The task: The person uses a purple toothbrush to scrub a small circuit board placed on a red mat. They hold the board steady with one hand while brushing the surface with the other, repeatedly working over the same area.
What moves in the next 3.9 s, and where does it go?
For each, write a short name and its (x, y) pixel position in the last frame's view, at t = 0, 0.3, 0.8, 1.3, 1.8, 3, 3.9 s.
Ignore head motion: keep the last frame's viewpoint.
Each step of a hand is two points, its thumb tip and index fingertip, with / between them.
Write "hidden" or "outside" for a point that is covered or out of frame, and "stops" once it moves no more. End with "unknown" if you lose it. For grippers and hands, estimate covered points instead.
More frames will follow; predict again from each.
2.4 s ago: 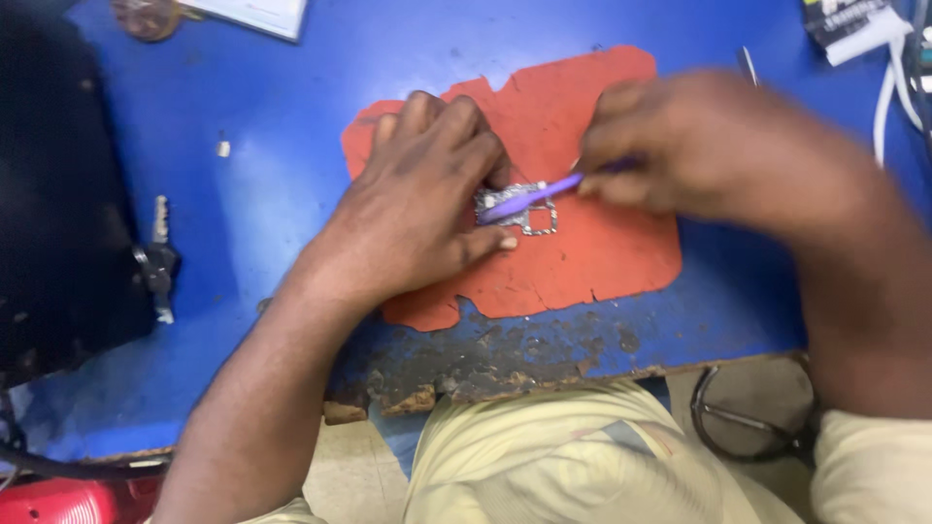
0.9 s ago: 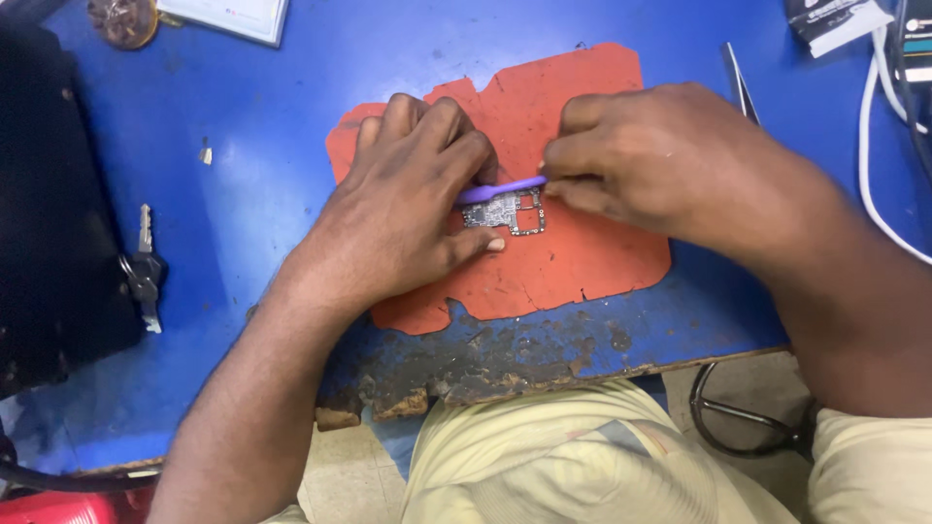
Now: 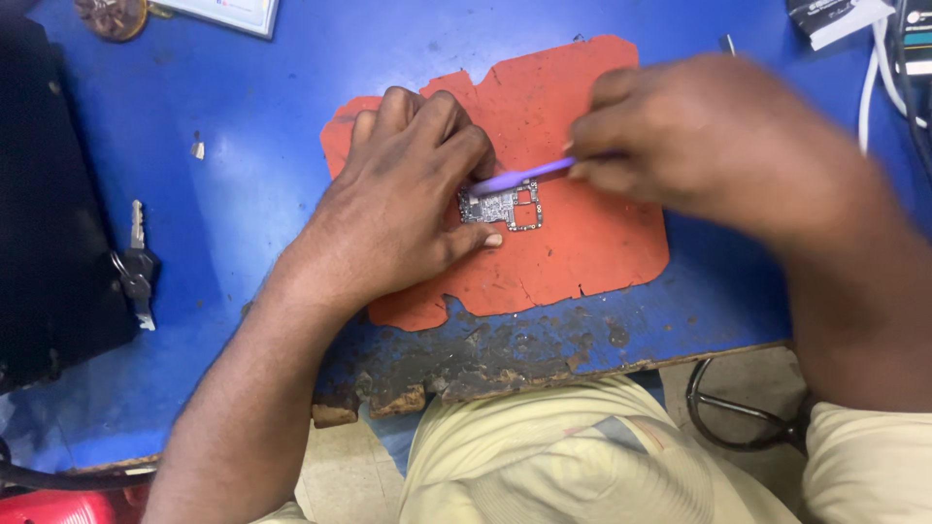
purple toothbrush: (585, 160) (597, 152) (583, 167) (598, 155) (561, 182) (581, 113) (578, 114)
left hand: (489, 249)/(476, 172) (488, 247)/(475, 173) (496, 245)/(479, 170) (493, 245)/(475, 173) (492, 249)/(477, 173) (455, 194)/(474, 176) (458, 195)/(482, 177)
right hand: (591, 184)/(588, 164) (606, 175)/(597, 148) (596, 189)/(599, 166) (616, 179)/(606, 152) (577, 206)/(562, 185) (587, 104)/(577, 89) (601, 101)/(577, 100)

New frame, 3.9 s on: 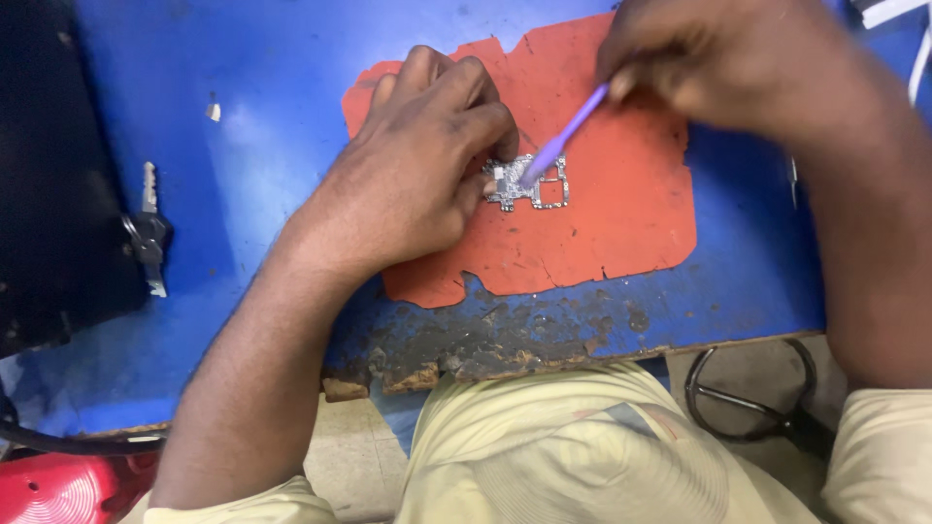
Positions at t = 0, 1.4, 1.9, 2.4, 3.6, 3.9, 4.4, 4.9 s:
purple toothbrush: (603, 92) (602, 85) (580, 129) (591, 86) (589, 89) (600, 80) (568, 137) (605, 84)
left hand: (477, 172)/(502, 153) (478, 168)/(502, 155) (476, 170)/(501, 156) (469, 161)/(498, 150) (466, 154)/(494, 145) (471, 156)/(497, 145) stops
right hand: (628, 79)/(603, 77) (646, 68)/(609, 69) (616, 117)/(589, 107) (615, 81)/(597, 67) (601, 80)/(592, 63) (619, 77)/(611, 61) (611, 126)/(575, 114) (623, 77)/(608, 63)

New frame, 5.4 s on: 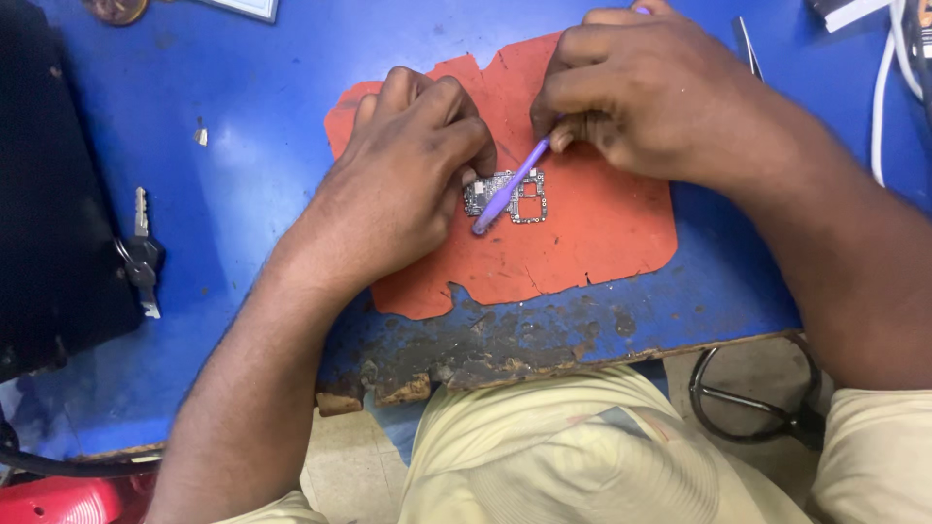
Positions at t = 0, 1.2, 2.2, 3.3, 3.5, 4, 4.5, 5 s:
purple toothbrush: (549, 141) (540, 127) (426, 147) (381, 141) (402, 158) (386, 138) (382, 134) (423, 162)
left hand: (452, 174)/(483, 165) (440, 175)/(468, 168) (482, 190)/(487, 164) (401, 154)/(397, 148) (415, 166)/(409, 173) (411, 151)/(403, 149) (400, 146)/(399, 145) (442, 179)/(436, 174)
right hand: (578, 139)/(558, 124) (546, 122)/(538, 109) (537, 113)/(550, 71) (528, 124)/(526, 107) (534, 127)/(523, 111) (533, 129)/(522, 114) (530, 143)/(513, 135) (535, 147)/(515, 139)

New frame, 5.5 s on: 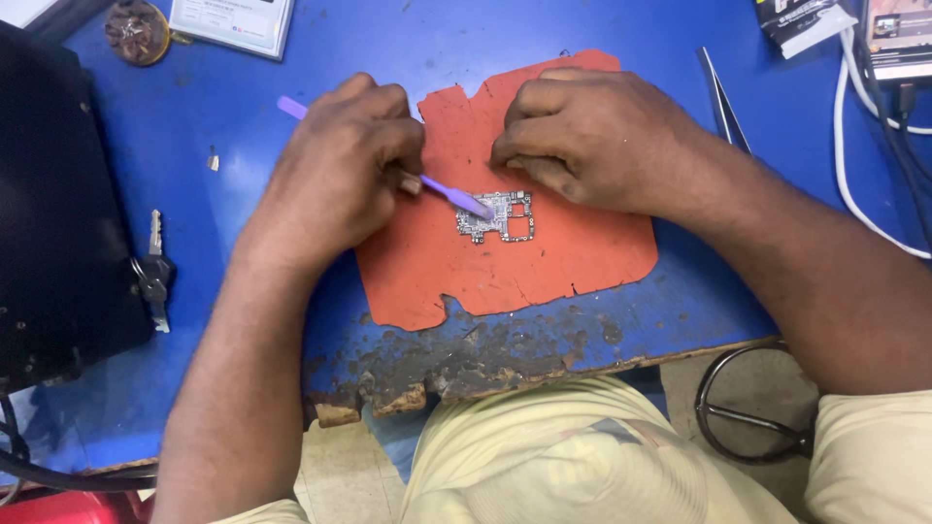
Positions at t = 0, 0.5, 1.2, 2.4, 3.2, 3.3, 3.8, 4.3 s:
purple toothbrush: (387, 160) (415, 180) (418, 178) (390, 167) (394, 174) (414, 188) (395, 179) (401, 179)
left hand: (405, 174)/(400, 174) (428, 196)/(427, 192) (433, 191)/(430, 192) (407, 180)/(404, 175) (412, 182)/(413, 182) (432, 199)/(434, 194) (415, 189)/(417, 183) (425, 190)/(426, 184)

